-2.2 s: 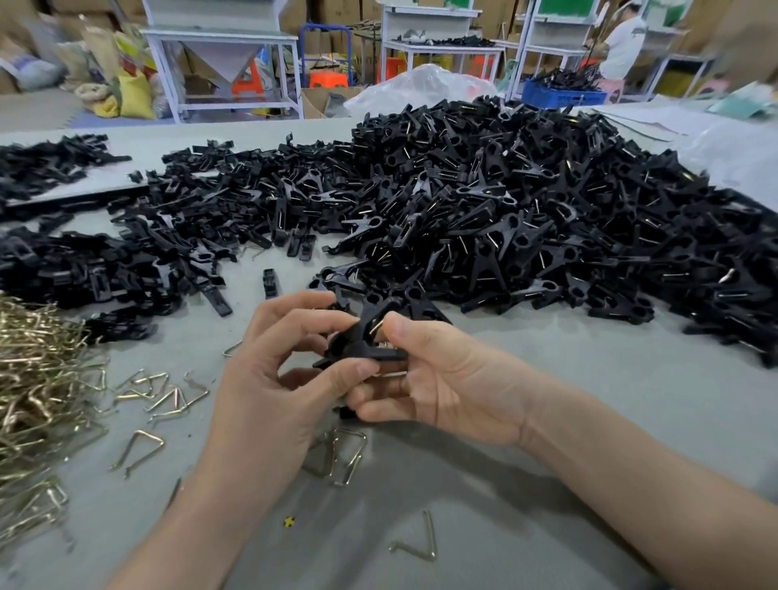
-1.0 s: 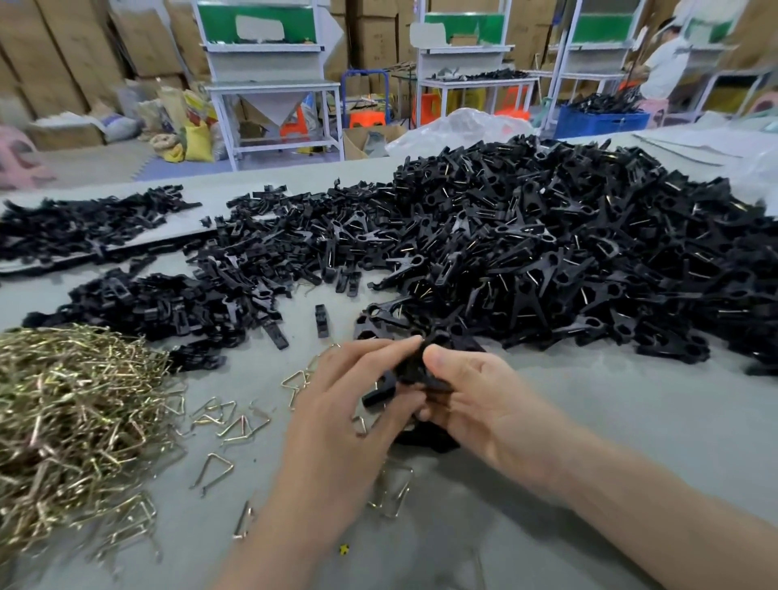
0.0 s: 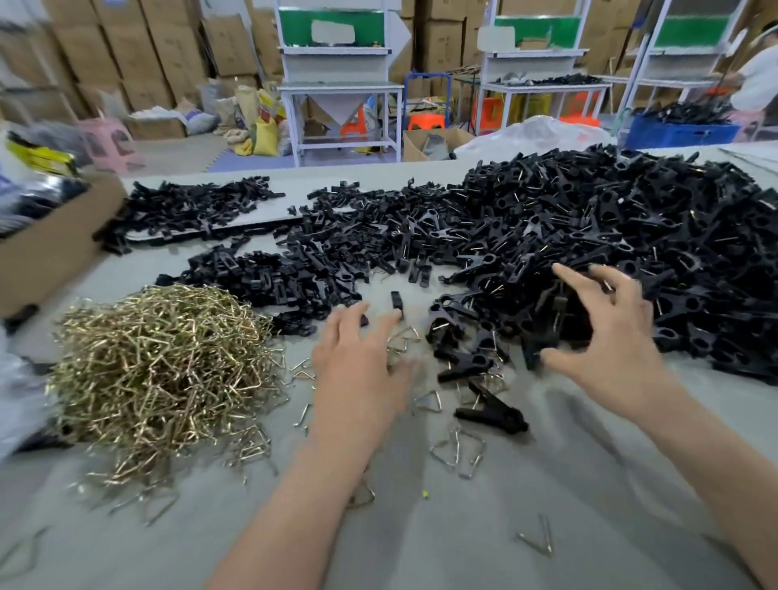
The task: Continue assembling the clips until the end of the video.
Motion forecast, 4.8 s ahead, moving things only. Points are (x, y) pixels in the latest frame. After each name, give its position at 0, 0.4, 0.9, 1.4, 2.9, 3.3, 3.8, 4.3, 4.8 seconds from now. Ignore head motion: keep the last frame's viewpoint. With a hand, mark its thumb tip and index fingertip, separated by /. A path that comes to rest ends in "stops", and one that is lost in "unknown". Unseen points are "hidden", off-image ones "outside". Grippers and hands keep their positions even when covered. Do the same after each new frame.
black plastic clamp half: hidden hidden (359, 299) (402, 327) (413, 327) (412, 328) (444, 386) (435, 352) (320, 269)
black plastic clamp half: (396, 304) (399, 310) (403, 319) (439, 324) (440, 320) (429, 332) (450, 372) (430, 338) (319, 259)
left hand: (412, 347)/(395, 300) (344, 328)/(337, 317) (380, 304)/(394, 302) (419, 327)/(425, 327) (434, 338)/(441, 348) (436, 342)/(440, 352) (433, 388)/(455, 337) (431, 365)/(419, 343) (310, 276)/(303, 275)
right hand: (536, 353)/(541, 273) (337, 313)/(373, 299) (375, 324)/(380, 317) (424, 334)/(434, 317) (437, 321)/(429, 320) (426, 329)/(416, 328) (442, 364)/(448, 345) (453, 304)/(456, 320) (352, 401)/(336, 373)

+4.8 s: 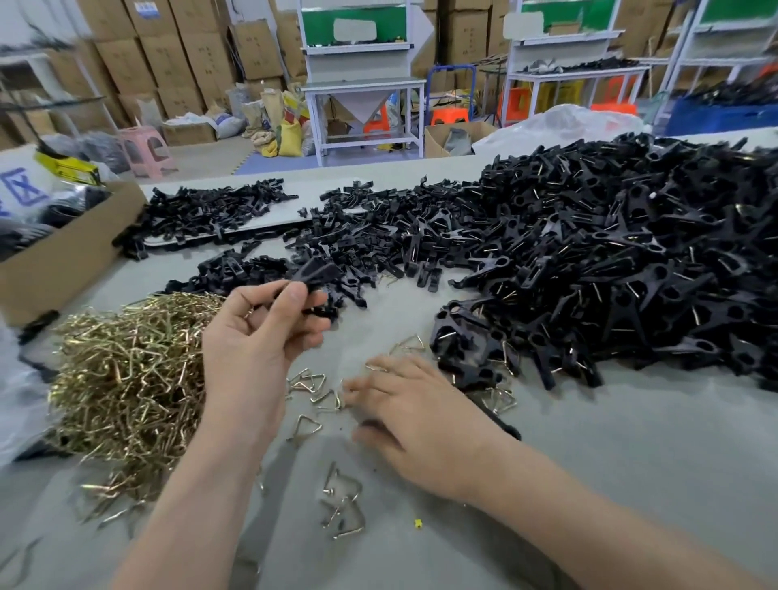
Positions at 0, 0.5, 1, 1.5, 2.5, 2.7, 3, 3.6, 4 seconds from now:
black plastic clamp half: (310, 279) (311, 290) (359, 314) (393, 335) (403, 344) (405, 345) (408, 350) (414, 335) (415, 343)
black plastic clamp half: (308, 269) (298, 279) (354, 299) (390, 319) (401, 328) (403, 329) (404, 336) (409, 320) (413, 324)
brass wire spring: hidden hidden (392, 353) (425, 323) (427, 330) (423, 335) (423, 342) (425, 324) (424, 331)
left hand: (298, 287)/(293, 285) (310, 302)/(290, 288) (356, 325)/(345, 301) (393, 348)/(388, 318) (399, 358)/(401, 330) (401, 358)/(401, 326) (409, 363)/(408, 329) (412, 359)/(408, 325) (424, 359)/(417, 326)
right hand: (347, 417)/(334, 384) (358, 412)/(354, 380) (399, 343)/(388, 350) (427, 312)/(427, 314) (434, 312)/(450, 316) (431, 317)/(447, 321) (421, 326)/(442, 326) (437, 318)/(431, 325) (428, 320)/(391, 327)

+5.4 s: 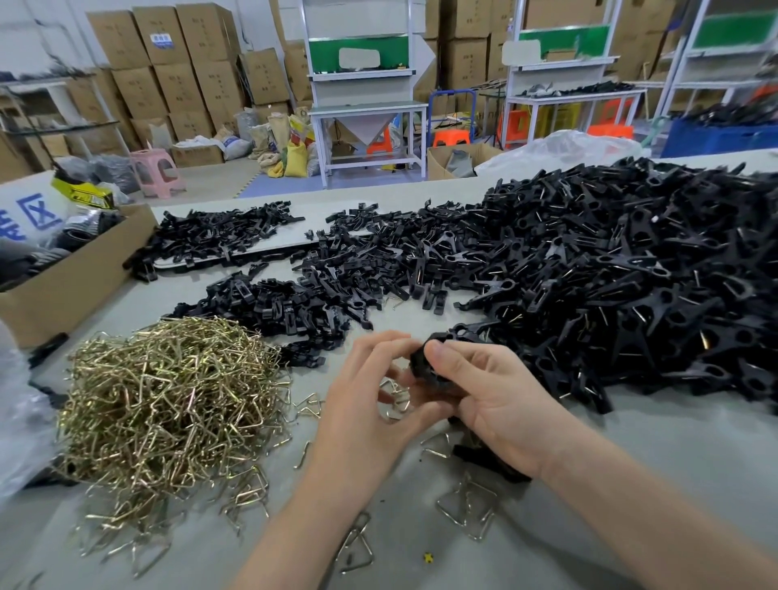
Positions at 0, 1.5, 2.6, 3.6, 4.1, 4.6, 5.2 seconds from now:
black plastic clamp half: hidden (345, 360) (406, 336) (433, 358) (439, 361) (443, 358) (432, 353)
black plastic clamp half: hidden hidden (454, 389) (467, 335) (458, 355) (459, 348) (444, 347)
left hand: (450, 408)/(435, 342) (337, 355)/(338, 344) (415, 346)/(408, 331) (426, 356)/(429, 342) (433, 356)/(438, 338) (440, 356)/(441, 336) (441, 361)/(431, 326)
right hand: (428, 349)/(397, 362) (471, 349)/(462, 303) (427, 383)/(430, 358) (441, 353)/(459, 319) (447, 348)/(440, 313) (450, 339)/(456, 330) (447, 345)/(445, 342)

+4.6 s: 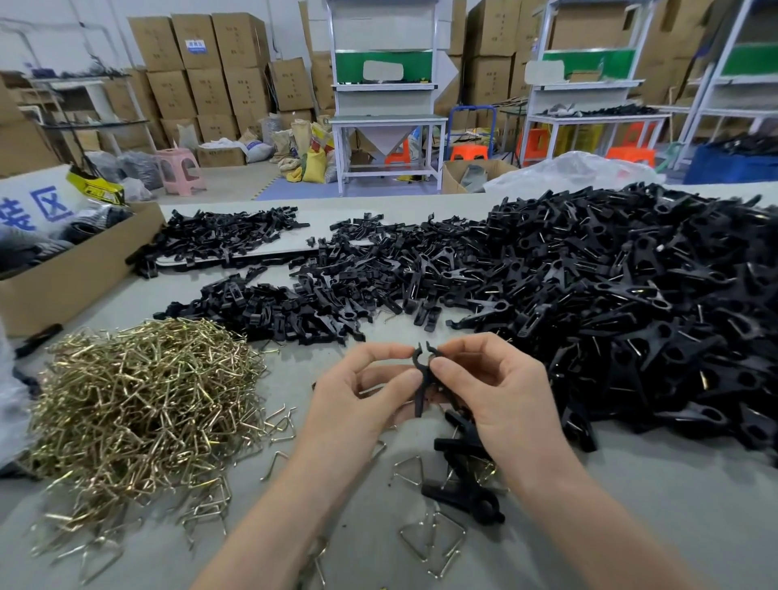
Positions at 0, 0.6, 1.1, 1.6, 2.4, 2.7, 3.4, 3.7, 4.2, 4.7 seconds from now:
black plastic clamp half: (419, 380) (408, 374) (373, 359) (305, 315) (384, 359) (421, 376) (429, 381) (427, 381) (422, 369) (430, 383)
black plastic clamp half: (435, 371) (420, 368) (369, 343) (295, 305) (379, 345) (416, 358) (426, 363) (426, 362) (419, 351) (430, 361)
brass wire spring: hidden hidden hidden hidden (452, 358) (447, 353) (446, 367) (443, 359) (436, 357) hidden
left hand: (416, 378)/(419, 357) (418, 383)/(409, 346) (385, 364)/(373, 348) (308, 319)/(295, 306) (387, 373)/(378, 348) (424, 389)/(412, 367) (432, 397)/(420, 375) (428, 392)/(418, 370) (421, 376)/(423, 345) (420, 383)/(436, 351)
right hand: (428, 361)/(433, 352) (424, 366)/(421, 363) (438, 356)/(427, 354) (386, 429)/(382, 417) (454, 347)/(455, 348) (450, 344)/(459, 366) (441, 351)/(451, 370) (433, 356)/(437, 382) (446, 362)/(435, 372) (428, 370)/(396, 363)

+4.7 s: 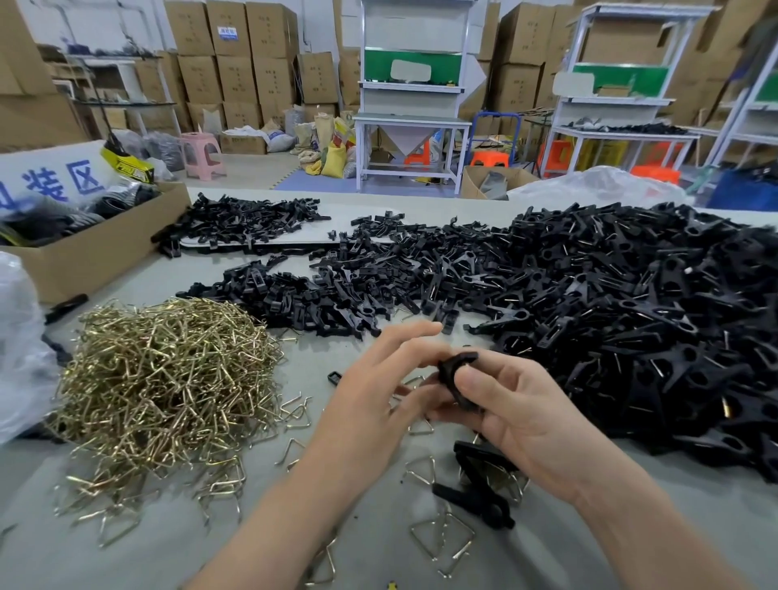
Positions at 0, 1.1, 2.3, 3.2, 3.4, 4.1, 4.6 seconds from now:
black plastic clamp half: hidden hidden (430, 395) (426, 401) (436, 411) (438, 399) (445, 409)
black plastic clamp half: hidden hidden (449, 382) (474, 377) (457, 395) (453, 387) (450, 397)
left hand: (440, 384)/(462, 353) (306, 331)/(322, 322) (420, 381)/(428, 363) (416, 391)/(421, 350) (427, 396)/(428, 372) (437, 398)/(433, 362) (454, 423)/(455, 383)
right hand: (459, 370)/(420, 362) (495, 349)/(509, 286) (444, 392)/(446, 376) (469, 387)/(456, 371) (457, 401)/(429, 392) (462, 387)/(448, 379) (455, 395)/(447, 394)

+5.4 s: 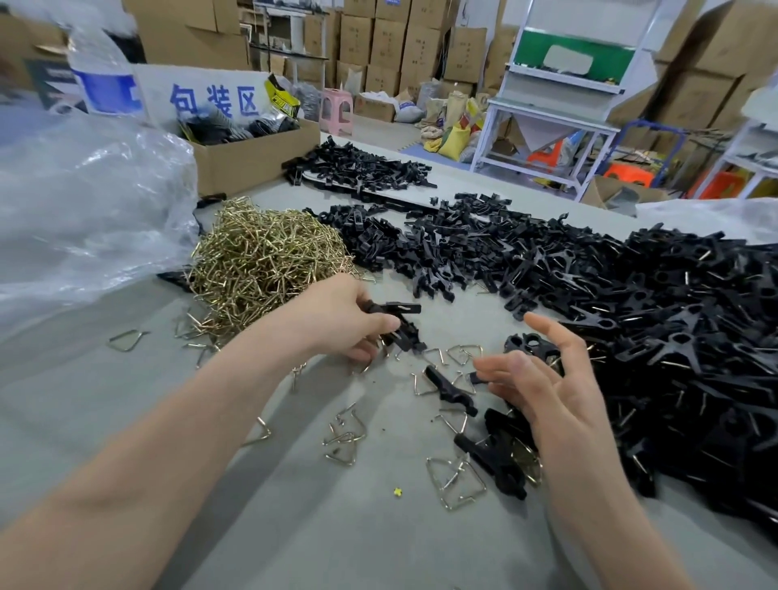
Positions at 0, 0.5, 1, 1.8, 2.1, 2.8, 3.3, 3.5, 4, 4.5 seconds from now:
black plastic clamp half: (389, 311) (391, 311) (484, 314) (494, 338) (500, 351) (499, 366) (500, 366) (494, 376) (504, 377) (513, 361)
black plastic clamp half: (394, 305) (395, 305) (486, 304) (493, 322) (499, 333) (502, 348) (505, 346) (498, 358) (510, 357) (521, 342)
brass wire spring: hidden hidden (461, 346) (539, 345) (535, 350) (525, 356) (524, 359) (512, 367) hidden hidden
left hand: (397, 319)/(378, 323) (394, 299)/(381, 311) (473, 295)/(468, 315) (487, 350)/(483, 329) (497, 365)/(492, 333) (497, 380)/(497, 349) (493, 379)/(492, 348) (495, 391)/(487, 364) (510, 379)/(506, 357) (523, 395)/(522, 288)
right hand: (508, 359)/(520, 313) (528, 356)/(520, 316) (478, 377)/(480, 344) (557, 348)/(552, 347) (546, 346)/(546, 356) (532, 349)/(533, 359) (529, 359)/(514, 371) (521, 367)/(502, 381) (546, 368)/(475, 360) (545, 357)/(493, 349)

